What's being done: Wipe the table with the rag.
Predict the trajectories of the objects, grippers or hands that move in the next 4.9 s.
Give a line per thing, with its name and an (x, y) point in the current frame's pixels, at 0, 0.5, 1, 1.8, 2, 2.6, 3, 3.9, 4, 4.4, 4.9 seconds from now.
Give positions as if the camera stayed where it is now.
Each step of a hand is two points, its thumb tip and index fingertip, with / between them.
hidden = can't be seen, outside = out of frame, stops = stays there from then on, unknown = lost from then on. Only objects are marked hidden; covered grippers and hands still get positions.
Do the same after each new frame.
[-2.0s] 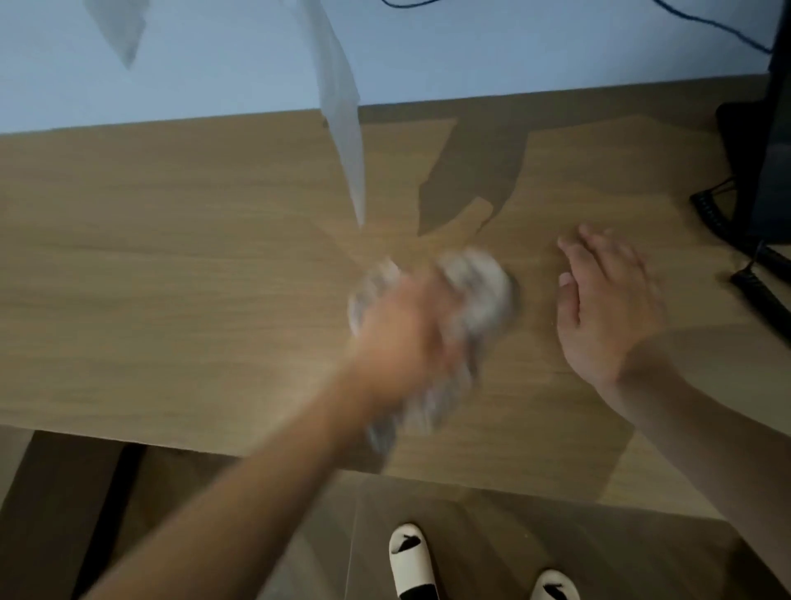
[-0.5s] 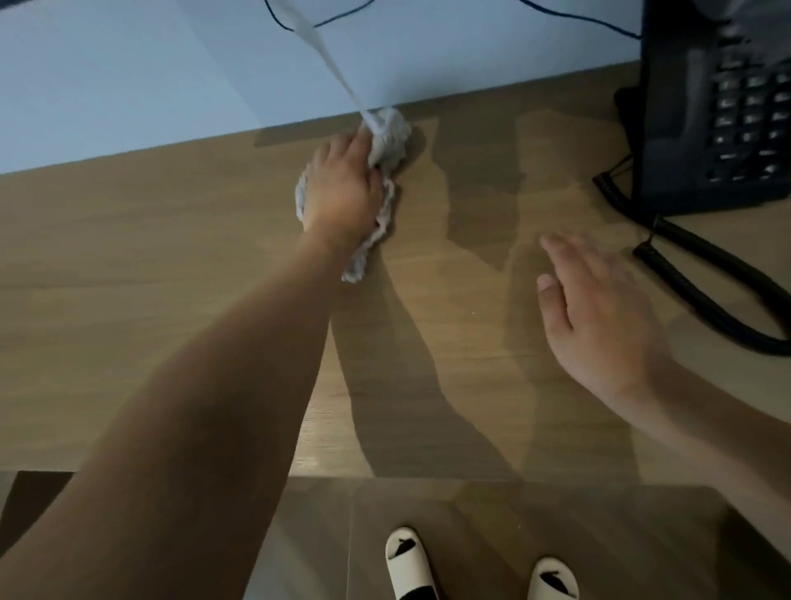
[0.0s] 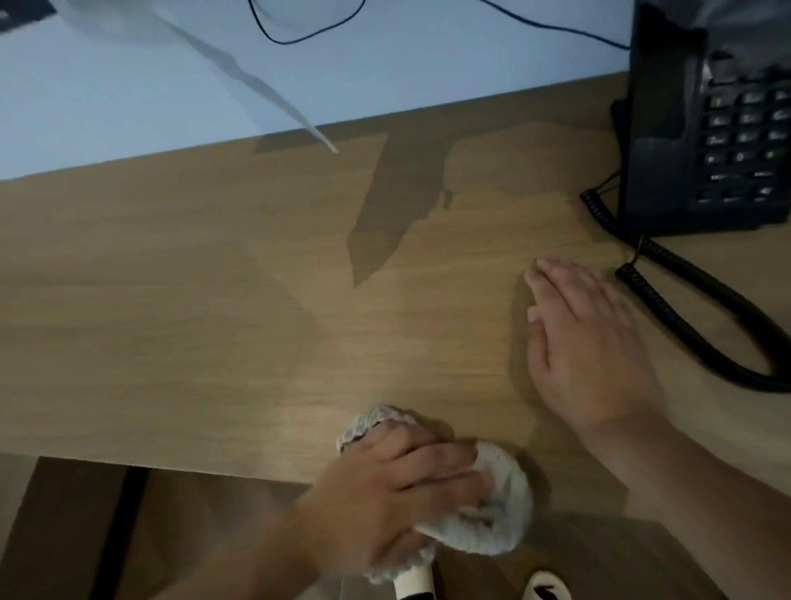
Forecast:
light gray rag: (445, 495) (490, 146) (498, 147) (423, 333) (600, 457) (674, 514) (540, 334) (597, 382) (537, 337) (574, 355) (648, 417)
left hand: (453, 498)/(479, 454) (501, 141)/(513, 119) (502, 141)/(516, 106) (427, 300)/(405, 283) (609, 454)/(614, 389) (699, 537)/(742, 482) (546, 305)/(528, 277) (597, 357)/(575, 323) (523, 291)/(498, 277) (575, 330)/(558, 311) (652, 388)/(574, 309)
right hand: (542, 309)/(538, 272) (542, 313)/(538, 276) (540, 310)/(536, 274) (772, 335)/(757, 280) (761, 333)/(744, 281) (758, 336)/(742, 287) (759, 334)/(741, 286) (765, 333)/(740, 288) (766, 332)/(739, 286) (764, 332)/(740, 289) (770, 334)/(748, 287)

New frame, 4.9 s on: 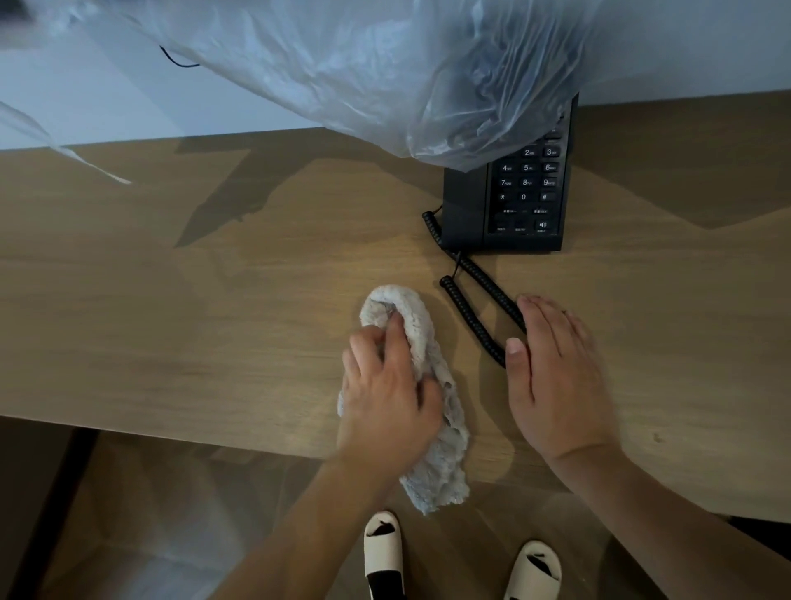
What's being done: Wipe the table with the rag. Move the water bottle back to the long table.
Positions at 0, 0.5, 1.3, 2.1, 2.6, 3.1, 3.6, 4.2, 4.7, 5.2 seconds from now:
light gray rag: (414, 393) (419, 434) (417, 370) (458, 327) (440, 331) stops
left hand: (428, 373)/(392, 309) (427, 435)/(446, 395) (418, 380)/(399, 325) (469, 343)/(438, 288) (420, 338)/(380, 270) (668, 397)/(637, 258) outside unknown
right hand: (518, 337)/(525, 301) (518, 335)/(523, 301) (506, 346)/(521, 306) (506, 341)/(522, 300) (555, 403)/(590, 292) outside unknown

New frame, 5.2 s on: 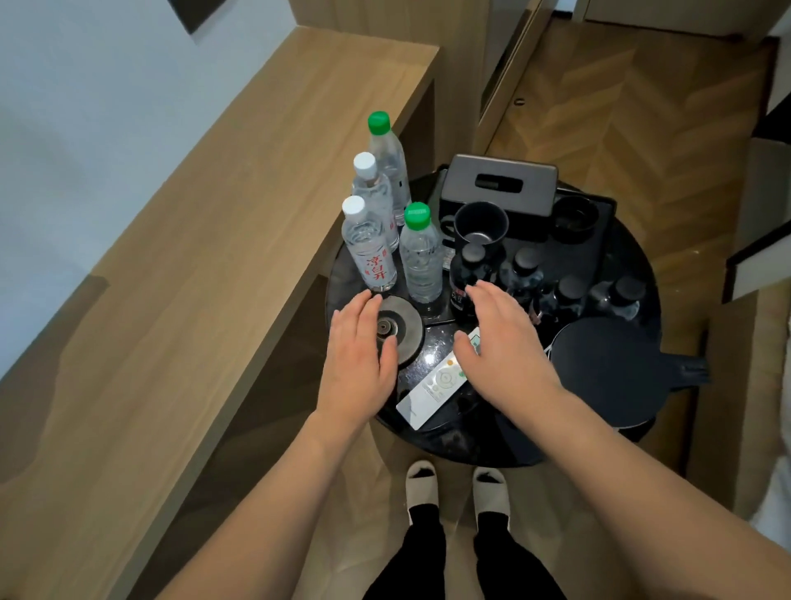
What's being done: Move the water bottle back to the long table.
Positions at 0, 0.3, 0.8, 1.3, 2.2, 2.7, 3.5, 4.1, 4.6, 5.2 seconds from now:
green-capped water bottle: (389, 163) (389, 163) (389, 163) (389, 163) (359, 115) (240, 246) outside hidden hidden hidden
green-capped water bottle: (421, 256) (421, 256) (421, 256) (423, 264) (429, 224) (399, 273) (148, 507) outside hidden hidden
left hand: (390, 336)/(376, 298) (397, 330)/(381, 294) (364, 286)/(342, 256) (335, 158)/(328, 144) (344, 86)/(328, 78) (219, 197)/(203, 200) outside unknown
right hand: (459, 330)/(471, 283) (472, 327)/(477, 283) (437, 255)/(440, 219) (400, 224)/(408, 203) (408, 184)/(418, 168) (347, 201)/(364, 176) outside unknown

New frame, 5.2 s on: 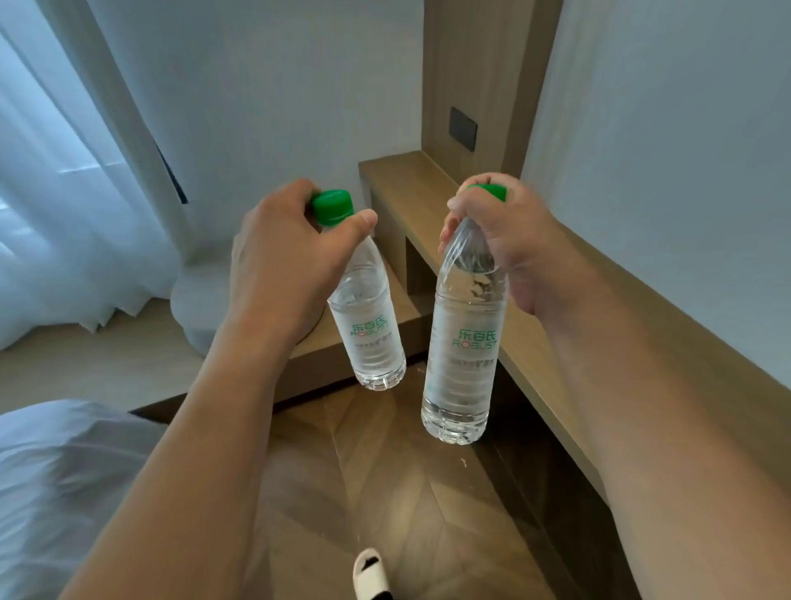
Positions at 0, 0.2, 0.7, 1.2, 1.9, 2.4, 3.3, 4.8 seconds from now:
green-capped water bottle: (362, 297) (314, 225) (299, 154) (322, 115) (442, 113) (523, 135) (547, 164) (527, 123)
green-capped water bottle: (466, 324) (415, 261) (376, 184) (385, 148) (487, 145) (559, 163) (575, 181) (535, 135)
left hand: (375, 204)/(337, 219) (325, 147)/(298, 159) (302, 103)/(288, 109) (330, 82)/(322, 85) (458, 102)/(460, 97) (542, 122)/(536, 118) (550, 147)/(551, 141) (522, 129)/(529, 125)
right hand: (450, 203)/(452, 200) (402, 157)/(401, 153) (367, 106)/(366, 102) (387, 86)/(388, 87) (514, 97)/(519, 96) (577, 133)/(584, 132) (584, 155)/(589, 157) (541, 135)/(559, 128)

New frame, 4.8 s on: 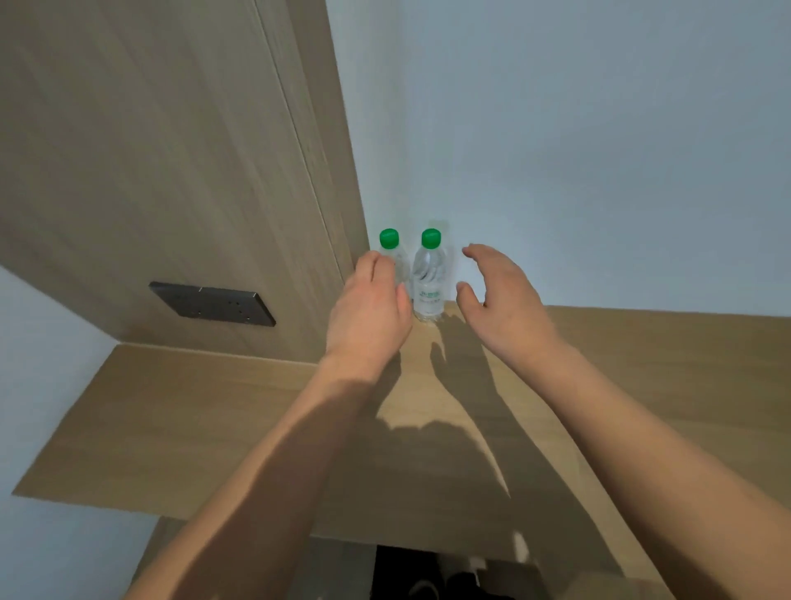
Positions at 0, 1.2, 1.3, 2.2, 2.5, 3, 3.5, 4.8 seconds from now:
left hand: (399, 281)/(389, 260) outside outside outside unknown
right hand: (464, 282)/(467, 247) outside outside unknown

